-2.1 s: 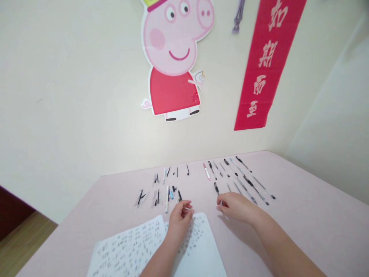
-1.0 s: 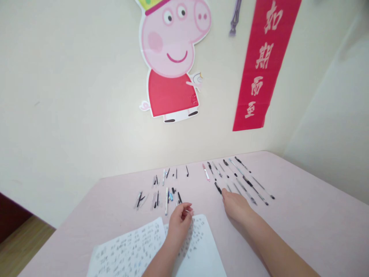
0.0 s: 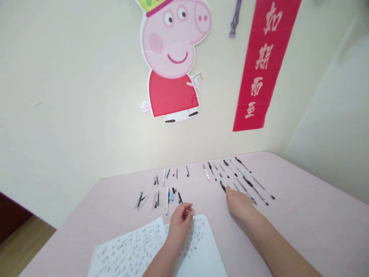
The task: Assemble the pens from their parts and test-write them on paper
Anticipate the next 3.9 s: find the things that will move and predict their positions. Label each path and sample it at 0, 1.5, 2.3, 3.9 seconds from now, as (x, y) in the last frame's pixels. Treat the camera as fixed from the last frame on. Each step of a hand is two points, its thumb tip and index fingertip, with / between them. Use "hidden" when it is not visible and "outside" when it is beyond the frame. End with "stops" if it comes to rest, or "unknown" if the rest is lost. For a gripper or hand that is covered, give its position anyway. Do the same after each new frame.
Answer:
left hand: (193, 211)/(193, 206) (172, 201)/(172, 204) (171, 201)/(169, 199) (180, 201)/(179, 200)
right hand: (229, 195)/(228, 195) (178, 210)/(181, 209) (178, 204)/(180, 209) (193, 199)/(190, 199)

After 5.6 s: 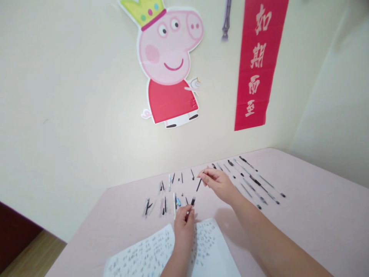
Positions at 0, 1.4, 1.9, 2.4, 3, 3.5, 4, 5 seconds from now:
clear pen barrel with black grip: (190, 210) hidden hidden (186, 205) (186, 203) (186, 200) (186, 206) (185, 207)
small silver pen tip: (182, 195) hidden hidden hidden (192, 189) (196, 189) (200, 193) (202, 193)
right hand: (200, 174)/(201, 183) (186, 205)/(180, 199) (185, 205)/(185, 206) (191, 197)/(187, 201) (195, 192)/(189, 188) (195, 188)/(194, 188) (199, 196)/(198, 193) (203, 195)/(202, 193)

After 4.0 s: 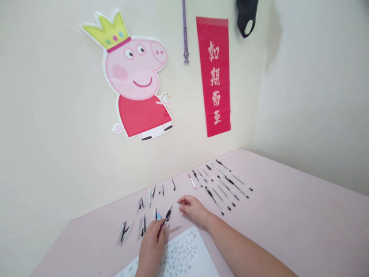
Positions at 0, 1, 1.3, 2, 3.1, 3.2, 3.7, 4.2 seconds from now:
small silver pen tip: (179, 203) (180, 203) (180, 204) (178, 209) (177, 210) stops
right hand: (178, 207)/(178, 204) (181, 204)/(180, 203) (180, 205)/(180, 204) (176, 211)/(177, 209) (175, 212)/(178, 212) (175, 211)/(178, 212) (175, 213)/(179, 213) (175, 211)/(182, 218)

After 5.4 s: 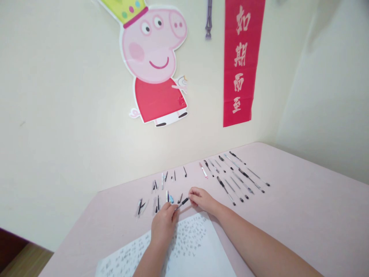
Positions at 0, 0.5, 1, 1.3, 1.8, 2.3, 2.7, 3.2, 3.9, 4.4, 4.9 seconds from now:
clear pen barrel with black grip: (180, 205) (179, 206) (179, 205) (179, 206) (179, 206) (177, 205) (176, 205) (181, 204) (195, 211) (191, 236) (191, 237)
right hand: (188, 197)/(191, 199) (187, 197)/(190, 199) (186, 196)/(191, 201) (187, 196)/(190, 200) (187, 197)/(191, 201) (188, 192)/(190, 196) (187, 199)/(179, 192) (189, 199)/(183, 195) (183, 226)/(184, 226) (185, 256)/(181, 258) (186, 256)/(182, 259)

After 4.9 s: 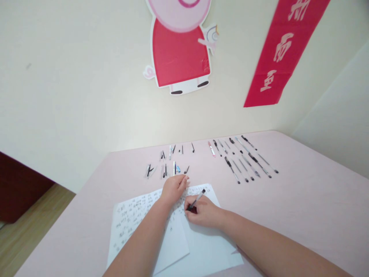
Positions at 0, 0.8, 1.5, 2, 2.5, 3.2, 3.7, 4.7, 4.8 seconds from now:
clear pen barrel with black grip: (196, 200) (196, 203) (197, 202) (197, 202) (198, 199) (197, 201) (198, 201) (214, 185) (214, 183)
right hand: (190, 213)/(186, 214) (191, 213)/(186, 216) (191, 214)/(188, 217) (192, 213)/(190, 215) (191, 211)/(188, 213) (192, 212)/(189, 215) (192, 212)/(190, 216) (200, 181)/(197, 180) (203, 178)/(198, 175)

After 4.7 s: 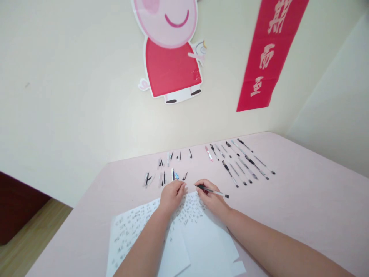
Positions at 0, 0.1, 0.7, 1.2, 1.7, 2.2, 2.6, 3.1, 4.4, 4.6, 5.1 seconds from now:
clear pen barrel with black grip: (212, 191) (212, 188) (213, 177) (210, 175) (210, 176) (207, 178) (205, 179) (205, 179) (198, 178) (204, 173) (208, 177)
clear pen cap with black clip: (185, 176) (185, 176) (187, 176) (189, 180) (190, 180) (189, 184) (187, 185) (187, 185) (187, 183) (192, 175) (208, 166)
left hand: (184, 185)/(187, 187) (184, 184)/(187, 185) (189, 188)/(191, 181) (186, 185)/(190, 186) (183, 186)/(189, 186) (185, 188)/(189, 186) (187, 187)/(188, 184) (186, 187)/(187, 185) (184, 186)/(187, 184) (184, 184)/(187, 178) (186, 185)/(188, 181)
right hand: (198, 188)/(195, 187) (200, 184)/(196, 181) (206, 176)/(204, 175) (206, 174)/(205, 175) (206, 175)/(206, 178) (204, 176)/(205, 180) (201, 177)/(202, 183) (201, 178)/(201, 183) (208, 172)/(205, 173) (211, 169)/(208, 169) (206, 184)/(204, 184)

